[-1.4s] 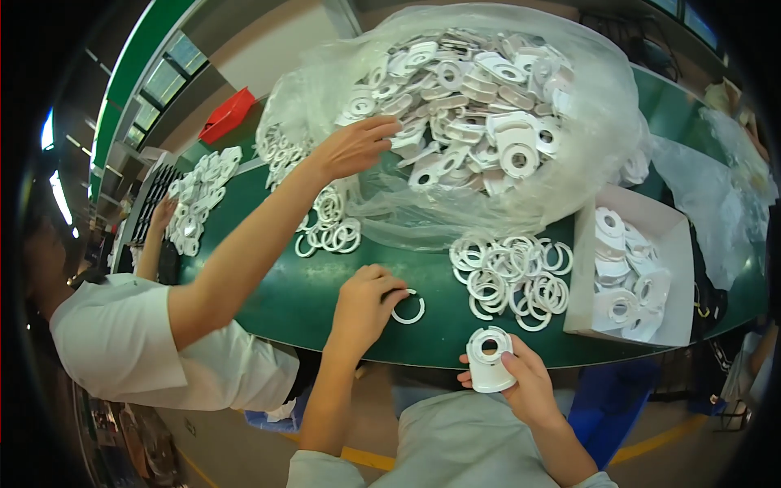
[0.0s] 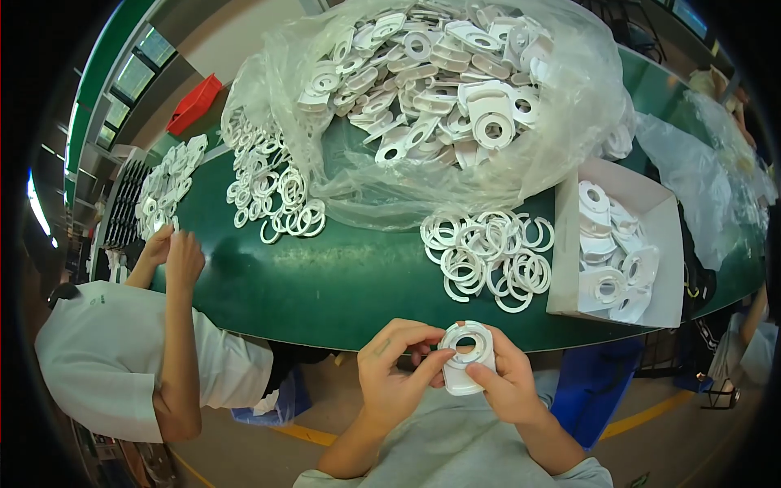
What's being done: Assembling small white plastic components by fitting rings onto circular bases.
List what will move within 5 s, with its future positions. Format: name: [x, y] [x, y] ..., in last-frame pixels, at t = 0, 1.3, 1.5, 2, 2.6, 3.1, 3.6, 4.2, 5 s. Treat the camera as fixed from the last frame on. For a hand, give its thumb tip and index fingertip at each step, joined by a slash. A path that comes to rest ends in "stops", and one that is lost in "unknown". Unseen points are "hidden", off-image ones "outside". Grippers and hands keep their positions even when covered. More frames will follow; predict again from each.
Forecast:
white plastic base plate: [467, 357] [469, 368] [468, 364] [468, 366] [471, 364] [465, 364] [468, 383] [469, 391] [462, 374]
white C-shaped ring: [456, 343] [461, 367] [460, 361] [465, 355] [467, 355] hidden hidden hidden hidden
left hand: [447, 348]/[436, 333] [442, 378]/[443, 371] [441, 373]/[442, 363] [449, 366]/[448, 346] [449, 359]/[449, 346] [455, 361]/[457, 348] [446, 378]/[449, 359] [458, 393]/[454, 378] [448, 360]/[443, 339]
right hand: [469, 369]/[461, 326] [463, 388]/[457, 351] [460, 384]/[454, 350] [469, 367]/[461, 348] [473, 365]/[463, 348] [467, 363]/[456, 366] [482, 367]/[464, 366] [471, 391]/[465, 379] [475, 381]/[461, 353]

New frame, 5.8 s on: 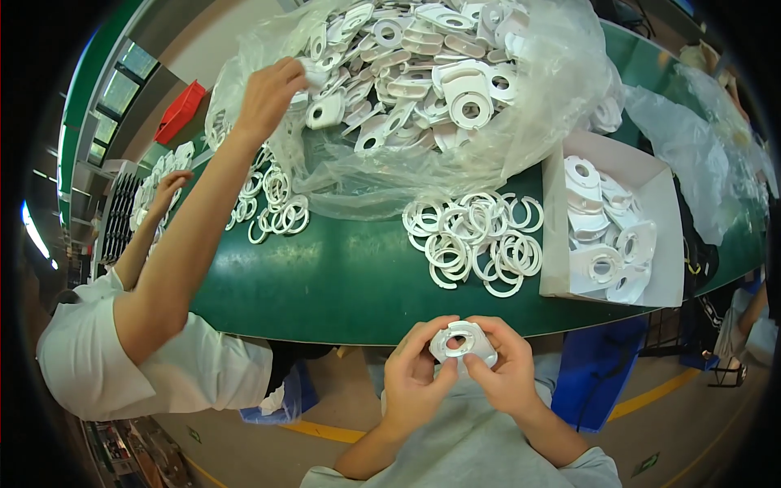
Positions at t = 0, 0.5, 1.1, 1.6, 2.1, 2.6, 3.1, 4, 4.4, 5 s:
white plastic base plate: [464, 345] [661, 228] hidden hidden hidden hidden hidden hidden hidden hidden
white plastic base plate: [467, 96] [467, 96] [473, 94] [371, 244] [375, 291] [399, 284] [454, 277] [462, 355] [451, 340] [435, 319]
white round insert disc: hidden hidden hidden hidden hidden [720, 255] [552, 301] [461, 353] [448, 327] [431, 304]
white C-shaped ring: hidden hidden hidden hidden hidden hidden hidden hidden [268, 224] [392, 260]
small translucent plastic bag: [681, 154] [681, 154] [685, 164] [667, 146] [677, 161] [683, 152] stops
left hand: [459, 361]/[450, 316] [393, 281]/[391, 262] [451, 125]/[469, 98] [333, 265]/[339, 246] [336, 304]/[344, 291] [371, 288]/[370, 278] [444, 302]/[445, 271] [449, 348]/[450, 317] [292, 244]/[287, 230] [268, 214]/[273, 203]
right hand: [467, 360]/[465, 324] [665, 241]/[670, 203] [720, 199]/[713, 201] [649, 141]/[647, 140] [675, 135]/[674, 141] [728, 249]/[722, 255] [569, 290]/[564, 286] [467, 361]/[474, 333] [449, 334]/[446, 324] [448, 300]/[431, 298]

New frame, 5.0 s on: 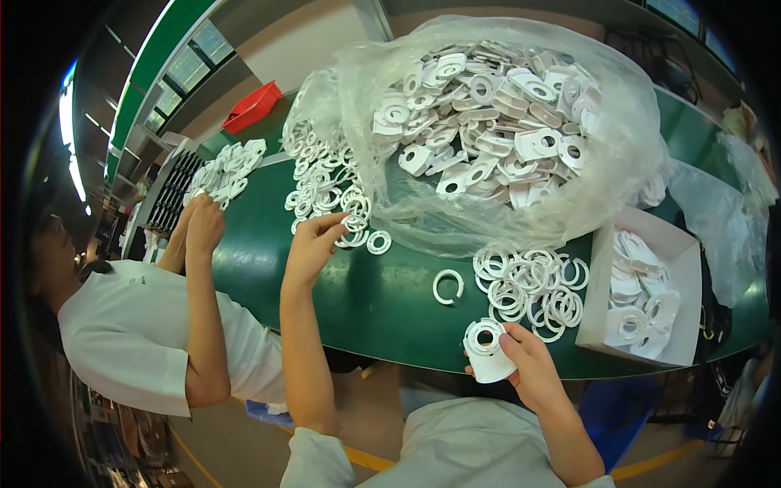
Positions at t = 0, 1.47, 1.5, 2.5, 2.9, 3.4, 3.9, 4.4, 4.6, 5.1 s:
white plastic base plate: [489, 350] [482, 344] [482, 344] [485, 351] [487, 351] [497, 356] [491, 359] [482, 375] [487, 363] [486, 354]
white C-shaped ring: [353, 224] [480, 332] [480, 333] [481, 340] [483, 342] hidden hidden hidden hidden hidden
left hand: [346, 228]/[351, 219] [467, 358]/[484, 346] [468, 358]/[484, 346] [470, 352]/[468, 324] [469, 351]/[465, 327] [482, 354]/[482, 332] [472, 351]/[474, 342] [483, 353]/[485, 341] [490, 356]/[490, 330] [466, 350]/[470, 325]
right hand: [501, 336]/[484, 333] [488, 360]/[483, 324] [487, 359]/[483, 324] [488, 358]/[487, 329] [488, 359]/[486, 330] [499, 354]/[499, 339] [498, 353]/[493, 345] [494, 354]/[485, 361] [509, 338]/[491, 353] [498, 353]/[489, 334]

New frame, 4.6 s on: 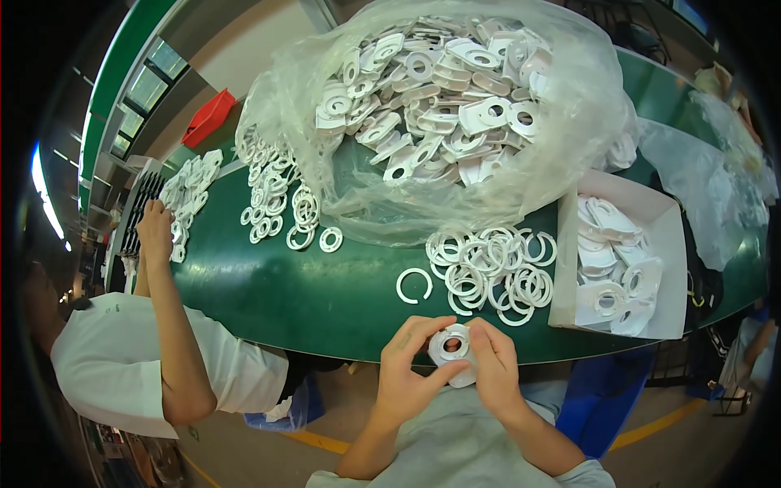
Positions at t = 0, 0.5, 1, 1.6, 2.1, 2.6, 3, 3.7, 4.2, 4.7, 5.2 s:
white plastic base plate: [455, 354] [454, 344] [456, 353] [438, 348] [605, 259] [597, 262] stops
small translucent plastic bag: [693, 185] [693, 185] [693, 185] [693, 185] [693, 185] [704, 195] [718, 226] [695, 201] [717, 201] [700, 190] [714, 196]
white plastic base plate: [484, 115] [484, 115] [484, 115] [484, 115] [484, 115] [484, 115] [484, 115] [484, 115] [484, 115] [466, 119] [491, 315]
white round insert disc: hidden hidden hidden hidden hidden hidden hidden hidden hidden [734, 220] [512, 304]
left hand: [454, 348]/[450, 320] [429, 342]/[430, 316] [432, 353]/[433, 335] [442, 351]/[430, 337] [460, 346]/[462, 335] [455, 338]/[457, 330] [456, 337]/[457, 329] [461, 342]/[464, 335] [480, 336]/[483, 326] [476, 121]/[472, 107] [469, 293]/[472, 261]
right hand: [472, 327]/[456, 343] [463, 343]/[452, 323] [462, 341]/[455, 338] [458, 344]/[443, 330] [631, 278]/[630, 244] [735, 174]/[732, 155] [747, 155]/[738, 134] [697, 198]/[700, 188] [712, 182]/[709, 172] [742, 224]/[742, 214] [535, 326]/[530, 321]

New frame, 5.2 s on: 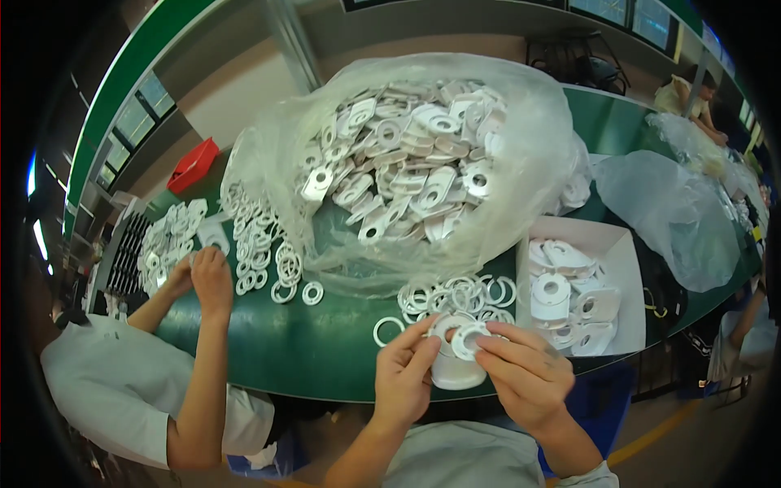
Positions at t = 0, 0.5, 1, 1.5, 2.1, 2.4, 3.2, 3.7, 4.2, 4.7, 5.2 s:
white C-shaped ring: [389, 332] [389, 332] [391, 334] [380, 353] [437, 369] [441, 377] [441, 372] [445, 374] hidden hidden hidden
white plastic base plate: [456, 354] [443, 389] [446, 392] [447, 383] [447, 376] [447, 379] [448, 381] [450, 385] [448, 387] [439, 402] [456, 407]
white round insert disc: [471, 342] [444, 379] [444, 381] [444, 371] [443, 364] [444, 368] [445, 370] hidden hidden hidden hidden
left hand: [435, 337]/[437, 310] [430, 386]/[429, 360] [388, 336]/[389, 323] [373, 342]/[375, 333] [424, 369]/[421, 362] [425, 386]/[422, 379] [428, 378]/[420, 366] [428, 378]/[427, 364] [425, 379]/[426, 368] [429, 387]/[431, 374] [433, 406]/[439, 381]
right hand: [494, 358]/[487, 353] [450, 388]/[444, 357] [455, 375]/[436, 372] [465, 357]/[434, 363] [470, 353]/[443, 351] [472, 362]/[441, 351] [443, 392]/[440, 353] [447, 388]/[438, 363] [450, 380]/[437, 364] [444, 385]/[431, 390] [459, 396]/[444, 397]

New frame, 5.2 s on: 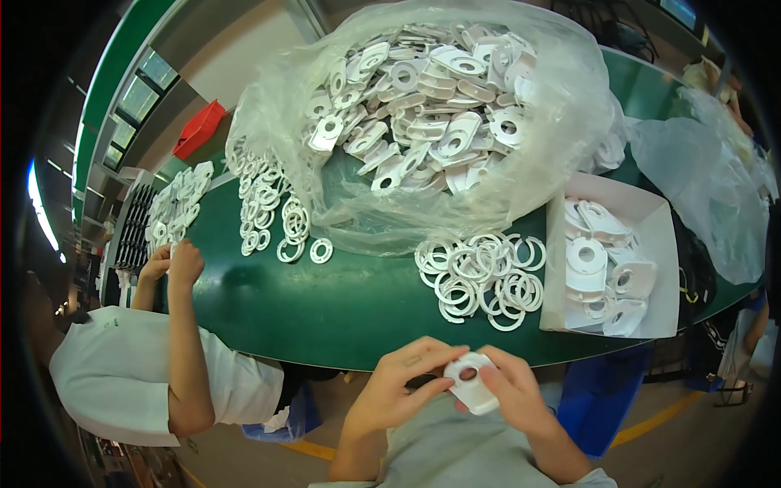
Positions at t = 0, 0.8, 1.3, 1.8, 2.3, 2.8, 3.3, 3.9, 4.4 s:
white plastic base plate: [473, 382] [620, 260] stops
white plastic base plate: hidden [402, 158] [376, 233] [417, 322] [491, 369] [474, 371] [467, 372] [485, 355] [470, 337]
white round insert disc: hidden hidden hidden hidden [691, 348] [474, 363] [463, 362] [482, 341] [468, 321]
left hand: [449, 381]/[457, 353] [410, 174]/[406, 158] [348, 257]/[359, 235] [401, 338]/[398, 308] [465, 362]/[473, 329] [456, 369]/[464, 338] [443, 363]/[444, 339] [418, 257]/[421, 250] [410, 245]/[417, 238]
right hand: [478, 371]/[462, 371] [727, 248]/[717, 233] [676, 182]/[675, 176] [703, 181]/[707, 178] [694, 354]/[697, 340] [474, 405]/[472, 385] [473, 368]/[459, 345] [496, 340]/[472, 332] [482, 319]/[459, 313]

